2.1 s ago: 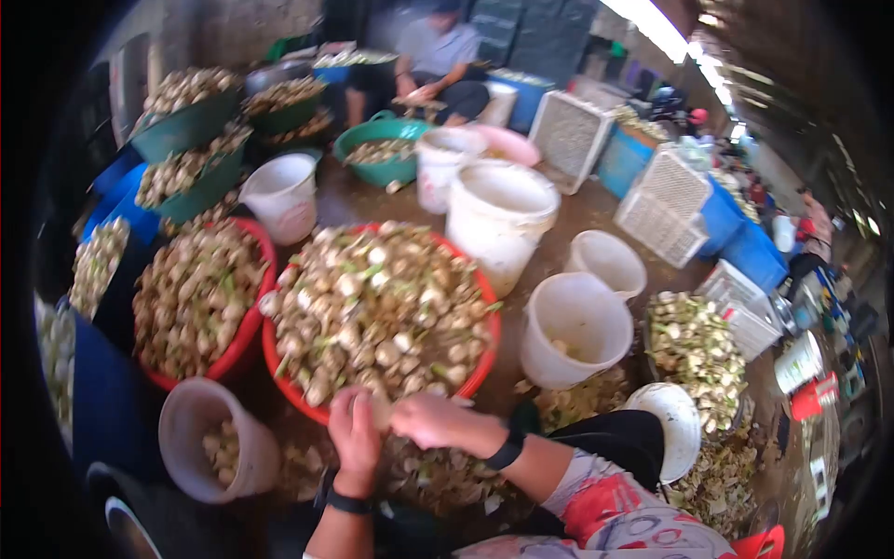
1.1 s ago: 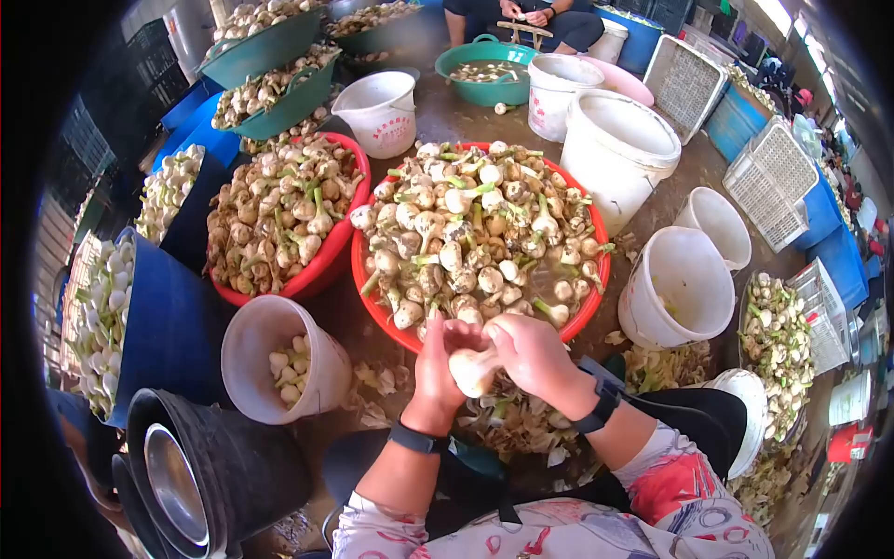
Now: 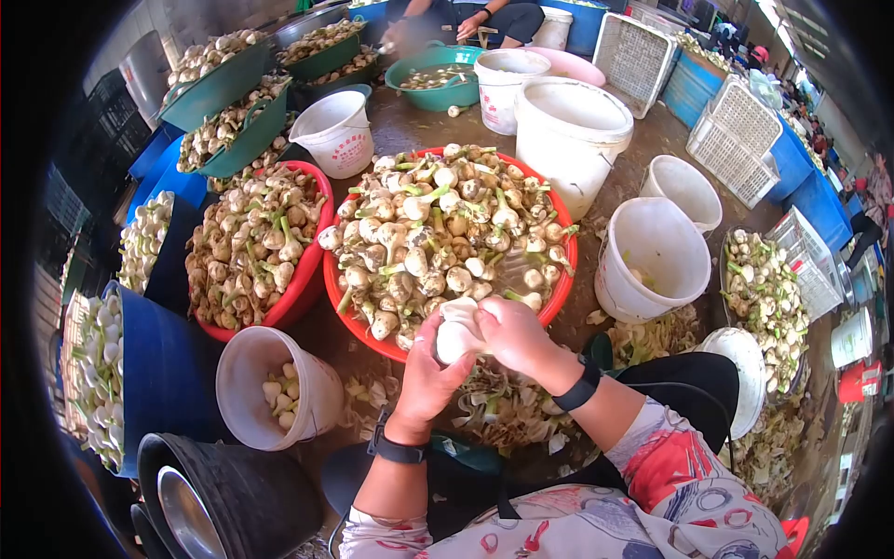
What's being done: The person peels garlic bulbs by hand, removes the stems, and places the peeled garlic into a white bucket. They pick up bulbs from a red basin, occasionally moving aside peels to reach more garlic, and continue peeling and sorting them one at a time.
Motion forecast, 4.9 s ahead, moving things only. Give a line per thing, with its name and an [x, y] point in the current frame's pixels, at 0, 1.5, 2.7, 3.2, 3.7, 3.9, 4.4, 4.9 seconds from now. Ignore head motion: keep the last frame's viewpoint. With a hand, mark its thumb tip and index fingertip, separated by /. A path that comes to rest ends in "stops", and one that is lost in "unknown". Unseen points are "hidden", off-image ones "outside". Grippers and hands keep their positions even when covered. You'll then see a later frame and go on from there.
white garlic bulb: [457, 340] [453, 366] [454, 361] [468, 332] [464, 320] [466, 311] [546, 246] [603, 198]
left hand: [476, 349]/[455, 313] [429, 372]/[460, 340] [417, 332]/[455, 327] [461, 349]/[445, 310] [438, 334]/[432, 322] [424, 328]/[421, 321] [426, 308]/[432, 308] [422, 307]/[436, 315]
right hand: [479, 317]/[485, 321] [494, 359]/[481, 382] [487, 305]/[484, 303] [461, 345]/[455, 329] [471, 346]/[466, 356] [477, 320]/[473, 327] [521, 271]/[528, 273] [603, 208]/[588, 221]

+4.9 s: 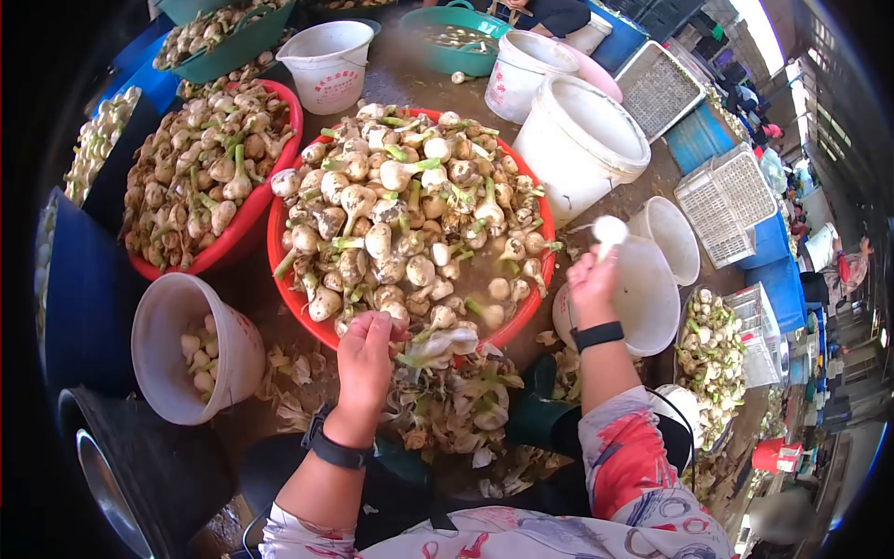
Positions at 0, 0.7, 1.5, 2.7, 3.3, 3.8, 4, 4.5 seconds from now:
garlic bulb with green stem: hidden [466, 260] [411, 356] [428, 381] [447, 392] [456, 388] [430, 354] [441, 366]
left hand: [384, 314]/[397, 324] [388, 306]/[395, 311] [414, 366]/[405, 327] [409, 381]/[452, 373] [430, 376]/[458, 355] [446, 397]/[458, 346] [441, 373]/[431, 325] [442, 387]/[433, 334]
right hand: [605, 242]/[585, 251] [464, 275]/[469, 275] [439, 365]/[435, 359] [495, 407]/[490, 401] [478, 407]/[473, 413] [522, 310]/[526, 313] [474, 360]/[465, 388] [465, 373]/[462, 397]

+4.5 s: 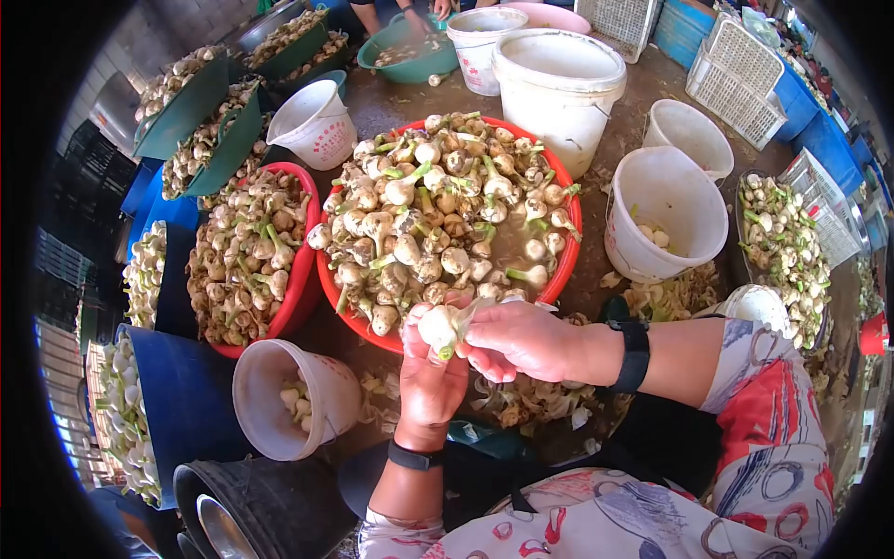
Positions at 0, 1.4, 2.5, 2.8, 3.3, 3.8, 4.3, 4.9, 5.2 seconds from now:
garlic bulb with green stem: [441, 328] [394, 349] [266, 382] hidden hidden hidden hidden hidden hidden
garlic bulb with green stem: hidden hidden hidden [433, 305] [428, 303] [421, 301] [409, 338] [386, 335] [402, 325]
left hand: [446, 346]/[430, 305] [370, 364]/[395, 318] [261, 379]/[281, 375] [334, 333]/[345, 340] [413, 314]/[419, 311] [396, 308]/[411, 283] [385, 328]/[400, 316] [364, 320]/[389, 302] [384, 311]/[397, 310]
right hand: [465, 329]/[470, 351] [477, 354]/[499, 369] [503, 327]/[517, 320] [450, 309]/[436, 305] [504, 252]/[502, 246] [431, 283]/[429, 301] [423, 334]/[444, 339] [430, 328]/[436, 319] [418, 326]/[427, 324]

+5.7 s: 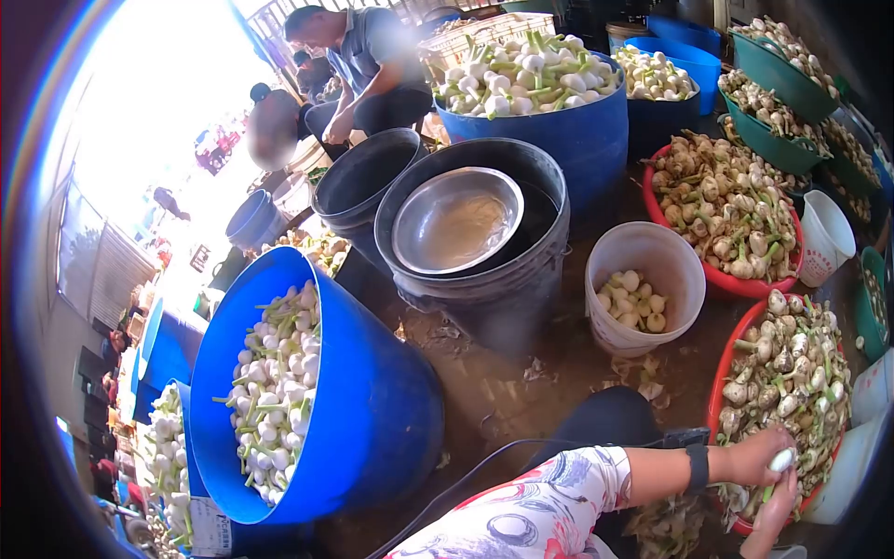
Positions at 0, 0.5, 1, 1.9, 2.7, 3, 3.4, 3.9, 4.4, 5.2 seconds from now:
garlic bulb with green stem: [782, 460] [793, 457] [723, 301] hidden hidden hidden hidden hidden hidden hidden
garlic bulb with green stem: hidden hidden hidden hidden [791, 444] [778, 469] [759, 479] [775, 443] [766, 476] [752, 494]
left hand: [774, 473]/[790, 446] [791, 443]/[794, 448] [710, 309]/[743, 322] [774, 415]/[773, 421] [792, 433]/[801, 424] [790, 453]/[789, 460] [776, 471]/[767, 472] [783, 423]/[793, 446] [790, 441]/[775, 471] [788, 470]/[759, 492]
right hand: [786, 476]/[787, 465] [811, 460]/[806, 453] [752, 473]/[750, 479] [735, 453]/[742, 441] [794, 479]/[781, 482] [782, 483]/[768, 495] [759, 487]/[745, 500] [758, 490]/[753, 489] [777, 486]/[771, 482] [759, 507]/[743, 518]

